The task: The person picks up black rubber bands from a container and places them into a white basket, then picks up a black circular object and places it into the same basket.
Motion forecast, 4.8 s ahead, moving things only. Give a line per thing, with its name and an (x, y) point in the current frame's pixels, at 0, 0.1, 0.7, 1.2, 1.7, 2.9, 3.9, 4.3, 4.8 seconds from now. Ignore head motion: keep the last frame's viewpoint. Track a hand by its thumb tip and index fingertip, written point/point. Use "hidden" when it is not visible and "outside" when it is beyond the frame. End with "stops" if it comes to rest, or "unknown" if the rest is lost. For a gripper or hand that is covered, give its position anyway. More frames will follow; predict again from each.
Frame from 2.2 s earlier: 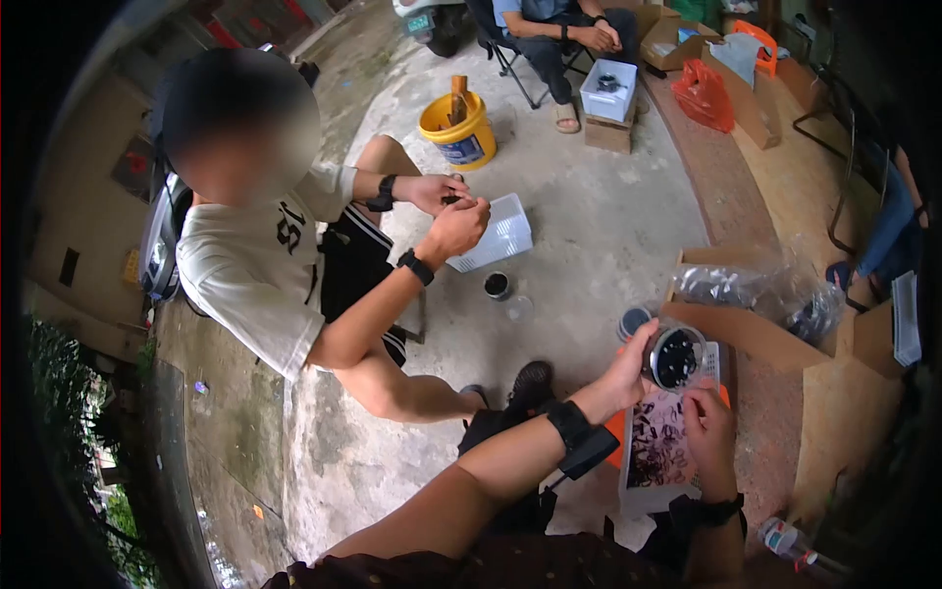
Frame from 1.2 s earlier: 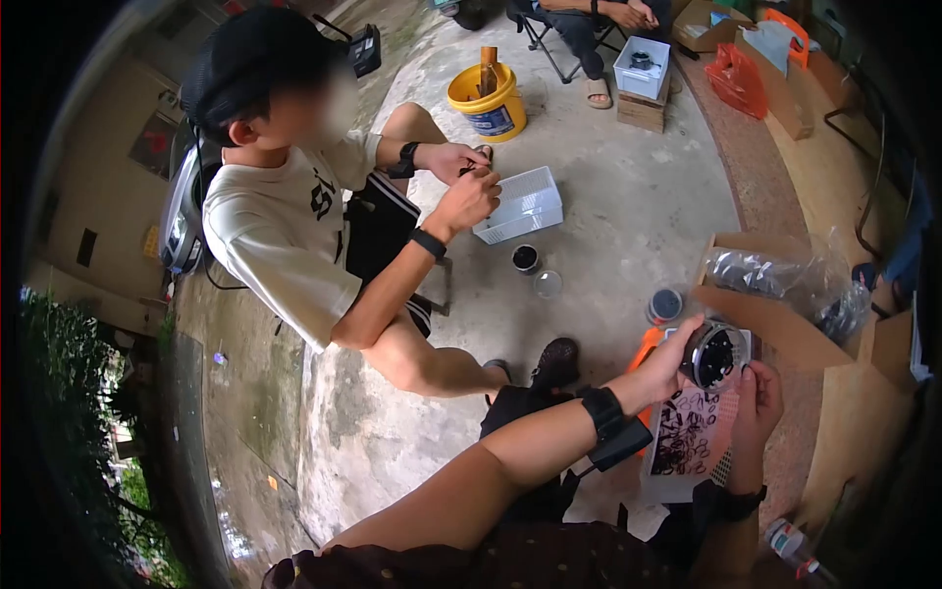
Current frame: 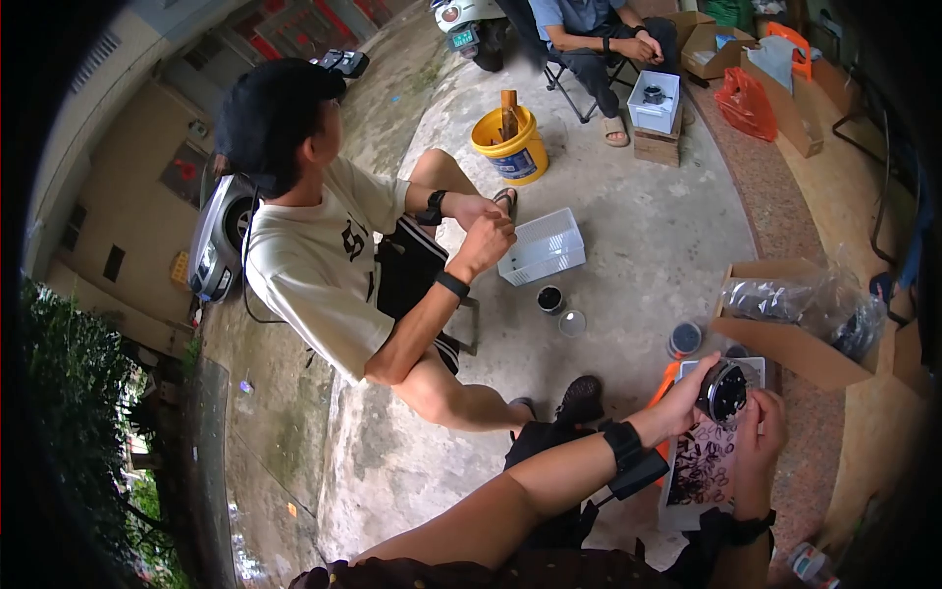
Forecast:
clear round container of black rubber bands: (724, 392) (722, 385) (720, 375) (725, 379) (725, 379) (717, 369) (715, 363) (704, 353) (704, 356)
left hand: (715, 352)/(732, 372) (710, 346)/(728, 365) (703, 337)/(728, 353) (710, 339)/(735, 357) (710, 339)/(736, 358) (700, 332)/(729, 346) (698, 331)/(730, 348) (686, 324)/(719, 334) (684, 321)/(718, 332)
right hand: (756, 403)/(756, 392) (766, 402)/(765, 392) (674, 462)/(679, 452) (683, 448)/(686, 450) (718, 426)/(718, 420) (750, 407)/(746, 402) (770, 389)/(771, 377) (694, 443)/(694, 436) (687, 453)/(688, 451)

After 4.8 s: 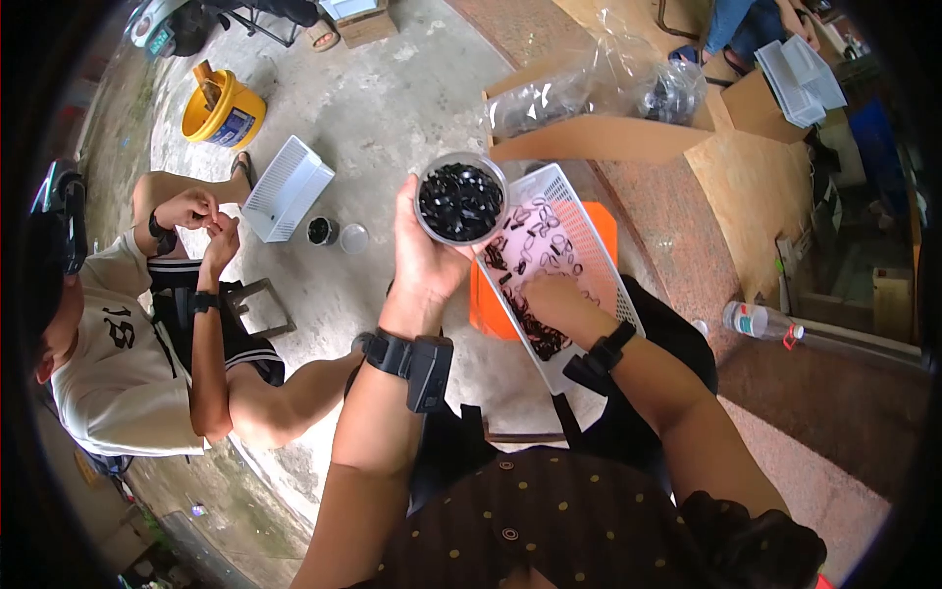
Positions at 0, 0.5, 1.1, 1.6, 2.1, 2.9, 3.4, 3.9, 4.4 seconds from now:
clear round container of black rubber bands: (461, 200) (469, 197) (481, 200) (507, 214) (501, 207) (467, 198) (467, 195) (510, 213) (518, 219)
left hand: (409, 177)/(465, 164) (420, 176)/(474, 165) (434, 174)/(486, 166) (463, 182)/(511, 182) (450, 179)/(501, 176) (419, 178)/(477, 167) (417, 177)/(471, 167) (463, 182)/(510, 183) (472, 182)/(521, 185)
right hand: (533, 297)/(533, 294) (544, 252)/(539, 253) (565, 221)/(557, 218) (543, 214)/(536, 200) (565, 199)/(559, 180) (544, 282)/(546, 276) (546, 230)/(536, 219) (564, 208)/(553, 193) (563, 201)/(554, 186)

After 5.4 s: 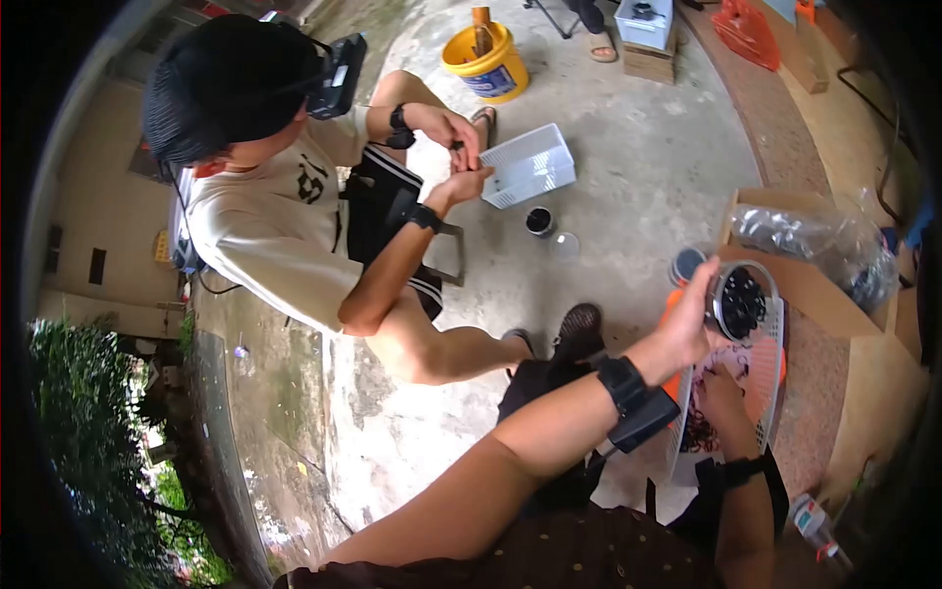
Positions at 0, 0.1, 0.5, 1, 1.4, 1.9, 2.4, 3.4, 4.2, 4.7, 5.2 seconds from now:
black rubber band: hidden hidden hidden hidden hidden (725, 361) (744, 352) (788, 339) hidden hidden hidden
left hand: (713, 255)/(746, 273) (715, 257)/(749, 275) (723, 263)/(754, 282) (722, 263)/(754, 281) (723, 263)/(755, 284) (726, 264)/(754, 282) (720, 260)/(751, 277) (723, 263)/(754, 280) (719, 268)/(756, 290) (718, 258)/(754, 279) (727, 264)/(761, 288)
right hand: (704, 386)/(704, 378) (706, 382)/(705, 376) (714, 375)/(716, 371) (727, 367)/(727, 355) (732, 365)/(731, 355) (729, 369)/(732, 364) (748, 366)/(745, 356) (788, 354)/(789, 343) (751, 365)/(755, 356) (716, 389)/(718, 388) (732, 378)/(730, 367)

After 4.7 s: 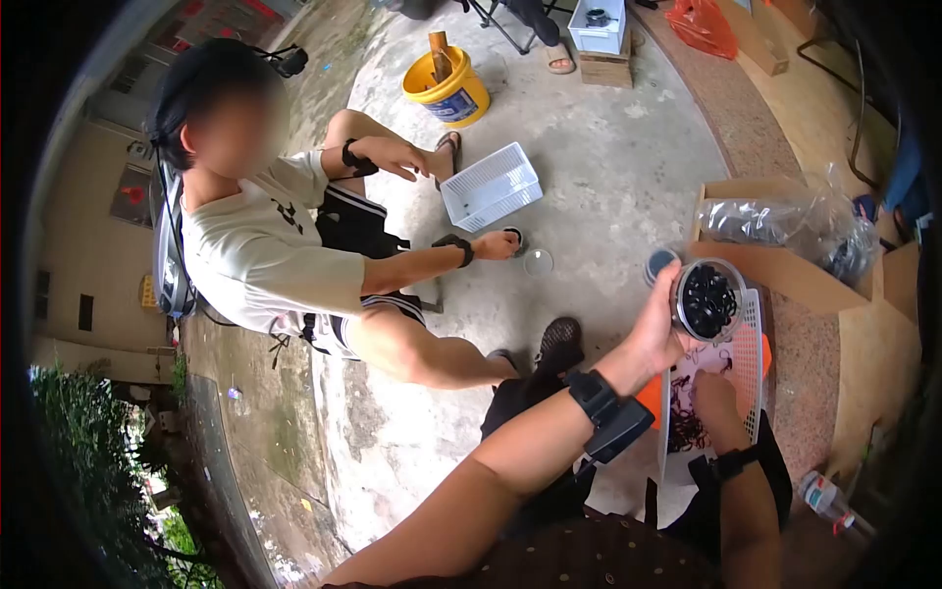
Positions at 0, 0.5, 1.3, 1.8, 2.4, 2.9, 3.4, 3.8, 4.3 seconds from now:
left hand: (677, 259)/(718, 274) (687, 264)/(726, 282) (693, 273)/(729, 290) (673, 260)/(721, 276) (668, 263)/(697, 272) (678, 263)/(717, 276) stops
right hand: (700, 385)/(702, 383) (710, 373)/(707, 363) (751, 336)/(755, 317) (683, 387)/(680, 381) (666, 402)/(663, 392) (699, 373)/(700, 369) (703, 360)/(706, 356) (709, 357)/(712, 351) (719, 358)/(720, 351)

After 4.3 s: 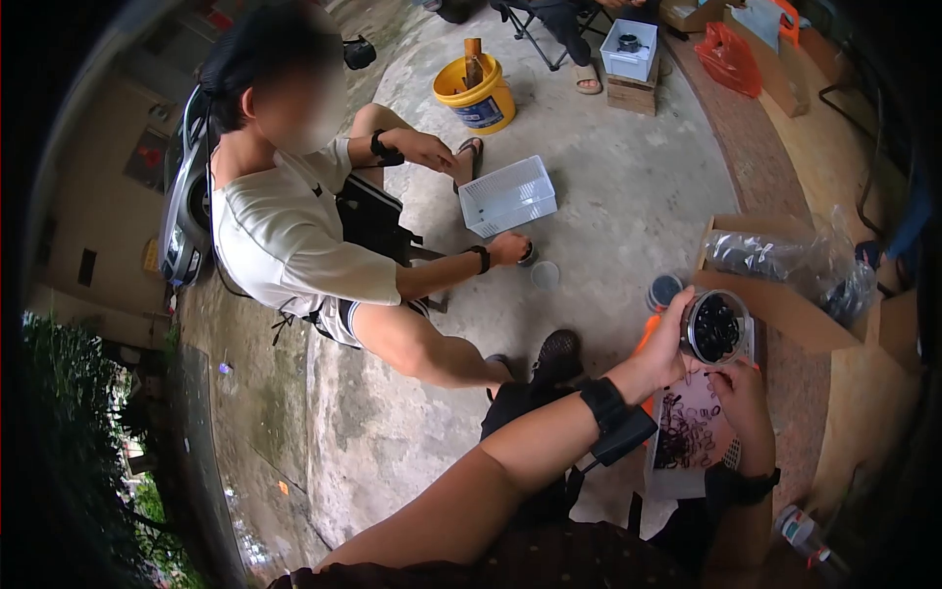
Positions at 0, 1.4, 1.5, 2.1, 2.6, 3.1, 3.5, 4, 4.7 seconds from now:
clear round container of black rubber bands: (715, 327) (714, 333) (715, 333) (710, 329) (711, 334) (706, 314) (703, 315) (712, 330) (697, 308)
right hand: (713, 378)/(715, 372) (746, 352)/(749, 337) (746, 350)/(749, 338) (684, 392)/(688, 375) (688, 395)/(687, 394) (714, 373)/(716, 370) (745, 364)/(742, 356) (751, 354)/(751, 335) (697, 398)/(700, 392)

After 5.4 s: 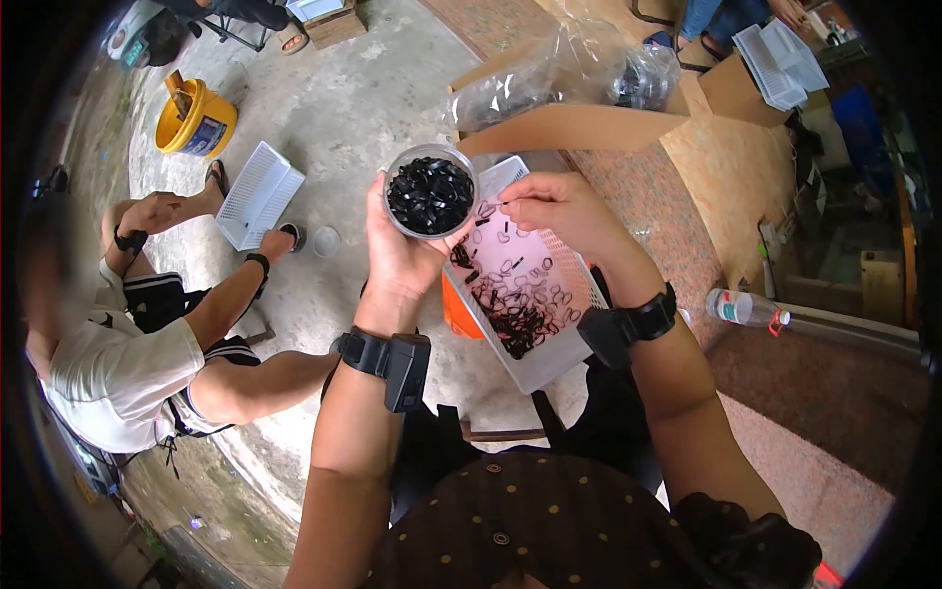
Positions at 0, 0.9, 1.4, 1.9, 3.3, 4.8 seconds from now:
clear round container of black rubber bands: hidden (453, 200) (430, 199) (427, 203) (412, 194) (432, 195)
right hand: (511, 211)/(501, 202) (506, 185)/(495, 169) (472, 286)/(477, 288) (477, 273)/(484, 272) (509, 191)/(502, 182) (485, 265)/(485, 258)

